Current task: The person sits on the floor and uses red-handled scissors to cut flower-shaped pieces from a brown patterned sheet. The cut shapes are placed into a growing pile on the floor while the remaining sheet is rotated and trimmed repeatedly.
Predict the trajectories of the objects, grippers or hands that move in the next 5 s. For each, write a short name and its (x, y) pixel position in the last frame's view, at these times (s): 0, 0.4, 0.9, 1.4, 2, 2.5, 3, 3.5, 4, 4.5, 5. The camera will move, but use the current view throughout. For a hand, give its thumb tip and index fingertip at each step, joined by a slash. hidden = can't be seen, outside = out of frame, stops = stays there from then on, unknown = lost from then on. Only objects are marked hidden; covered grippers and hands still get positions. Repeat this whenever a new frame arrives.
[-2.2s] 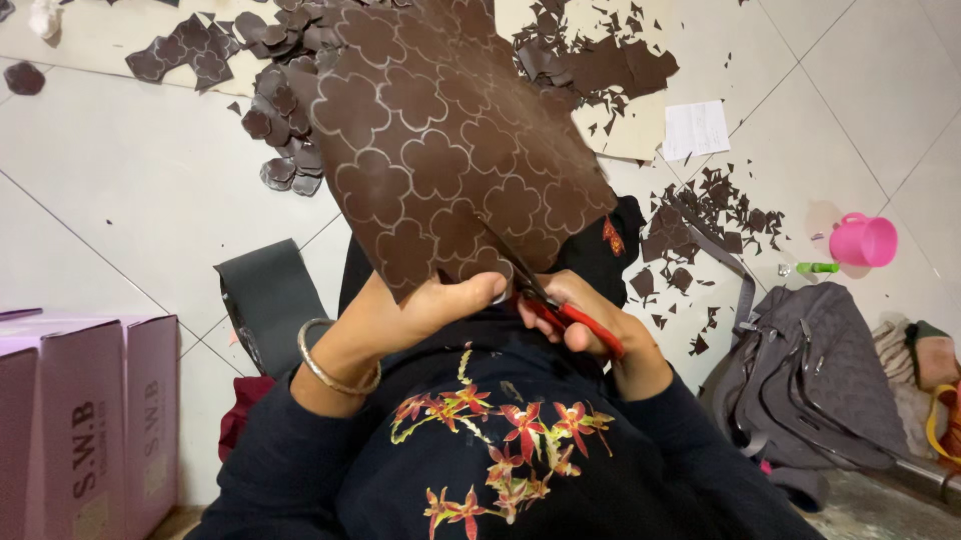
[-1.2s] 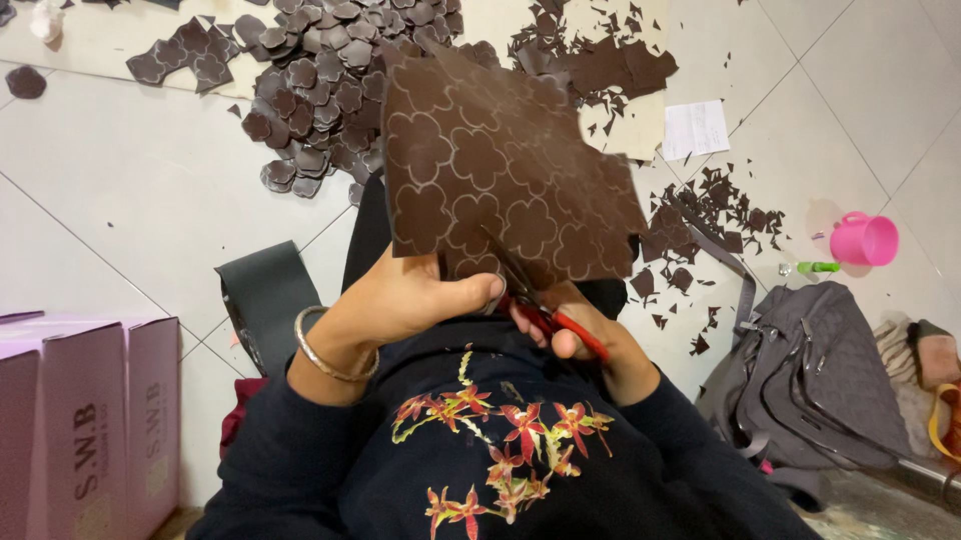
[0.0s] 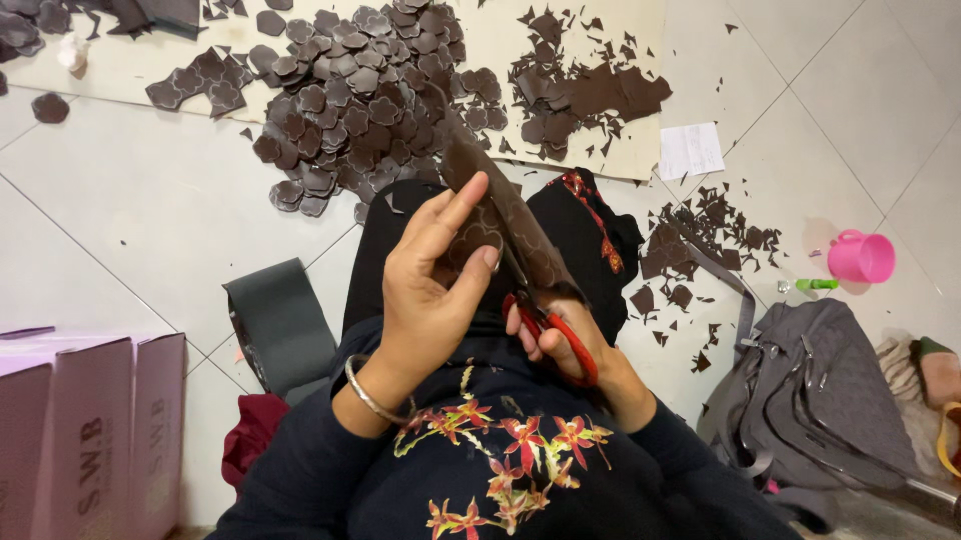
red-handled scissors: (535, 309) (545, 317) (548, 317) (560, 335) (578, 321) (572, 327) (555, 315) (547, 313) (546, 314) (545, 317) (535, 316)
brown flower-patterned sheet: (493, 210) (501, 216) (503, 212) (489, 220) (485, 223) (501, 231) (476, 234) (463, 239) (472, 224) (487, 235) (494, 222)
left hand: (490, 253)/(479, 177) (496, 271)/(487, 189) (499, 280)/(493, 195) (475, 267)/(467, 184) (467, 277)/(471, 196) (469, 249)/(454, 172) (452, 225)/(463, 198) (443, 225)/(451, 217) (454, 230)/(450, 209) (453, 231)/(455, 219) (454, 239)/(453, 221)
right hand: (556, 340)/(516, 330) (575, 355)/(526, 337) (578, 345)/(521, 308) (594, 374)/(535, 354) (634, 374)/(574, 358) (634, 359)/(558, 366) (594, 332)/(546, 357) (573, 321)/(546, 356) (585, 322)/(542, 360) (595, 329)/(534, 365) (571, 342)/(524, 344)

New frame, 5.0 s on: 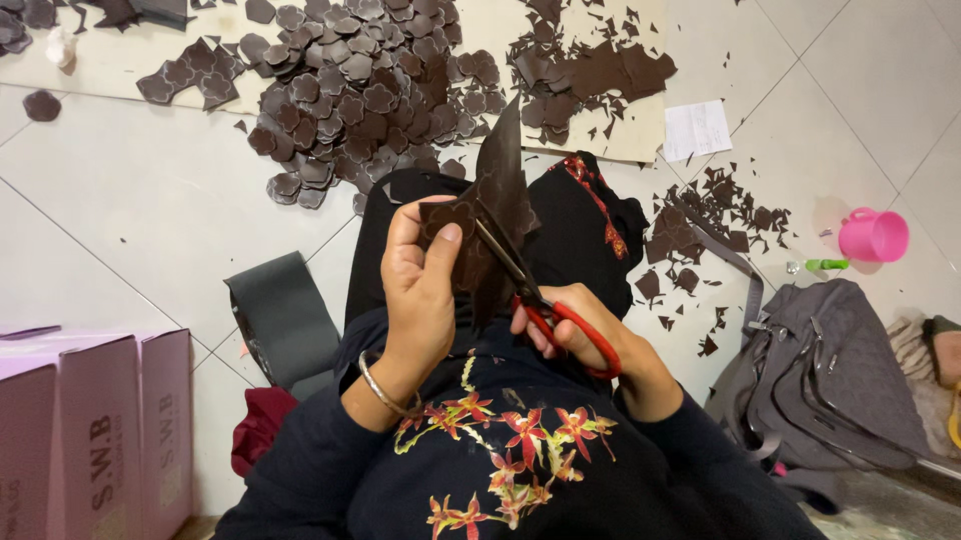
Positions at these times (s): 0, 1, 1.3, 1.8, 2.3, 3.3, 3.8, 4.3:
red-handled scissors: (538, 305) (538, 300) (533, 298) (528, 297) (529, 293) (535, 294) (540, 275) (537, 291)
brown flower-patterned sheet: (494, 210) (519, 217) (512, 211) (507, 209) (508, 208) (494, 211) (483, 181) (406, 126)
left hand: (454, 229)/(452, 210) (488, 259)/(474, 232) (485, 255)/(469, 238) (480, 253)/(465, 236) (480, 253)/(463, 232) (477, 252)/(464, 232) (467, 245)/(464, 231) (486, 255)/(466, 212)
right hand: (574, 331)/(528, 333) (567, 337)/(519, 320) (563, 338)/(510, 318) (562, 336)/(517, 316) (568, 334)/(526, 320) (561, 329)/(539, 319) (556, 320)/(520, 293) (556, 343)/(506, 290)

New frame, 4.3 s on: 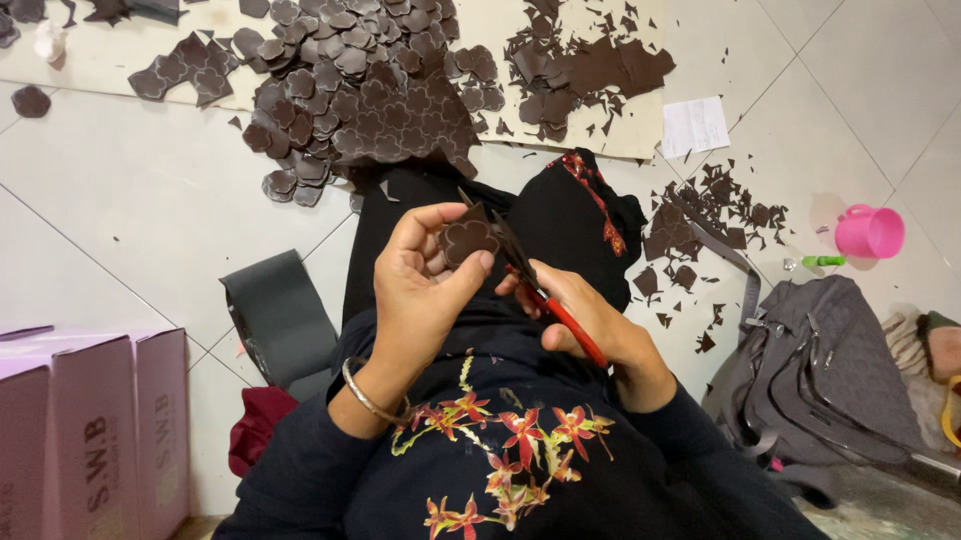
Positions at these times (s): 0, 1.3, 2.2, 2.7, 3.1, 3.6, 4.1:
right hand: (555, 342)/(504, 288) (573, 337)/(530, 319) (568, 340)/(534, 313) (568, 336)/(543, 316) (588, 335)/(524, 328) (594, 333)/(516, 333) (589, 328)/(533, 327)

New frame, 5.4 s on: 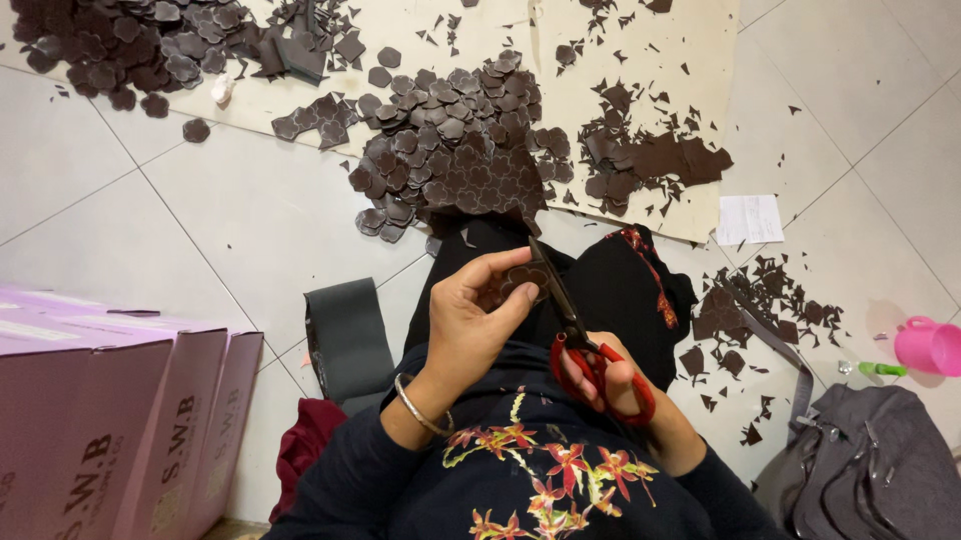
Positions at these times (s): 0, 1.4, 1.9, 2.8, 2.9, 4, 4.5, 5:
red-handled scissors: (578, 333) (570, 337) (569, 343) (572, 348) (572, 349) (574, 347) (609, 315) (601, 316)
brown flower-shaped cutout: (520, 283) (506, 272) (525, 287) (528, 294) (528, 295) (530, 295) (435, 230) hidden
left hand: (534, 288)/(532, 252) (521, 283)/(514, 255) (536, 300)/(524, 270) (541, 305)/(529, 275) (541, 307)/(529, 276) (545, 306)/(533, 278) (434, 219)/(435, 214) (489, 201)/(462, 150)
right hand: (637, 371)/(585, 383) (600, 388)/(540, 351) (596, 395)/(531, 355) (614, 389)/(553, 376) (617, 388)/(553, 375) (628, 388)/(566, 382) (600, 322)/(593, 340) (595, 322)/(588, 342)

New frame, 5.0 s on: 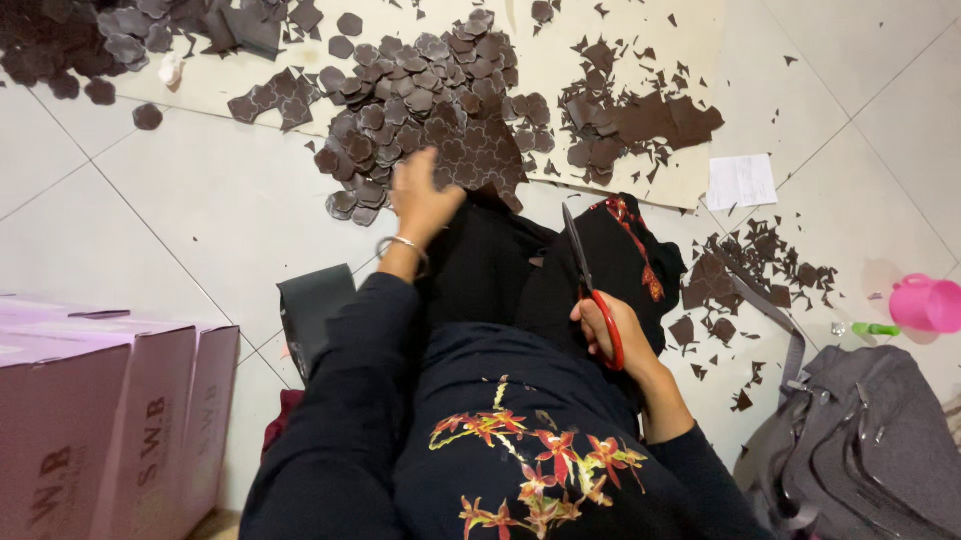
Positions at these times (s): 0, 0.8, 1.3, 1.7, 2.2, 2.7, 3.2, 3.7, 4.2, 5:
red-handled scissors: (589, 289) (616, 259) (670, 253) (689, 241) (648, 257) (713, 247) (740, 239) (595, 336) (572, 345) (570, 341)
brown flower-patterned sheet: (468, 154) (549, 243) (553, 257) (550, 225) (495, 192) (564, 182) (559, 207) (443, 191) (434, 195) (463, 214)
left hand: (467, 176)/(436, 123) (549, 323)/(554, 309) (478, 280)/(500, 271) (483, 270)/(491, 257) (506, 281)/(512, 270) (368, 253)/(442, 223) (453, 273)/(472, 237) (467, 256)/(461, 213) (486, 265)/(476, 232) (533, 299)/(537, 289)
right hand: (582, 296)/(576, 316) (564, 289)/(559, 260) (614, 309)/(614, 264) (627, 263)/(635, 243) (582, 296)/(586, 271) (657, 271)/(683, 230) (681, 255)/(715, 230) (577, 367)/(574, 334) (574, 388)/(548, 351) (577, 380)/(546, 350)

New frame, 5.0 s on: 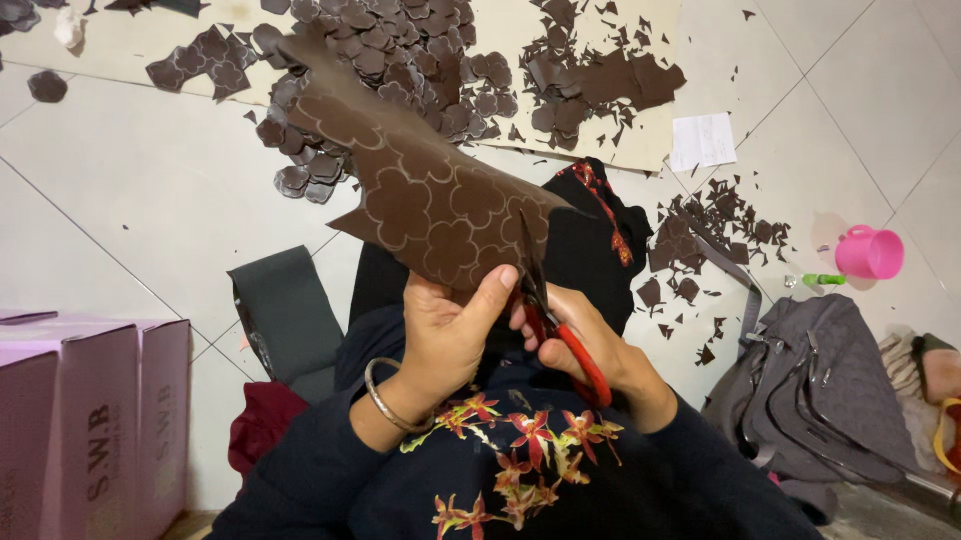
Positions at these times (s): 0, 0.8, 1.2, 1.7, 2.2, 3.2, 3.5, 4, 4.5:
red-handled scissors: (545, 312) (552, 312) (560, 306) (567, 310) (566, 314) (548, 305) (545, 310) (551, 322) (546, 308)
brown flower-patterned sheet: (428, 187) (439, 187) (447, 189) (469, 196) (483, 199) (493, 192) (504, 203) (517, 212) (512, 219)
left hand: (506, 273)/(509, 263) (511, 283)/(512, 272) (507, 286)/(496, 255) (508, 294)/(500, 255) (508, 301)/(506, 257) (503, 274)/(505, 219) (510, 281)/(516, 237) (505, 302)/(530, 243) (498, 255)/(467, 230)
right hand: (554, 352)/(521, 322) (575, 356)/(542, 331) (580, 352)/(552, 328) (597, 354)/(562, 333) (602, 356)/(561, 338) (554, 356)/(540, 330) (556, 349)/(531, 331) (571, 360)/(523, 314) (545, 347)/(530, 327)

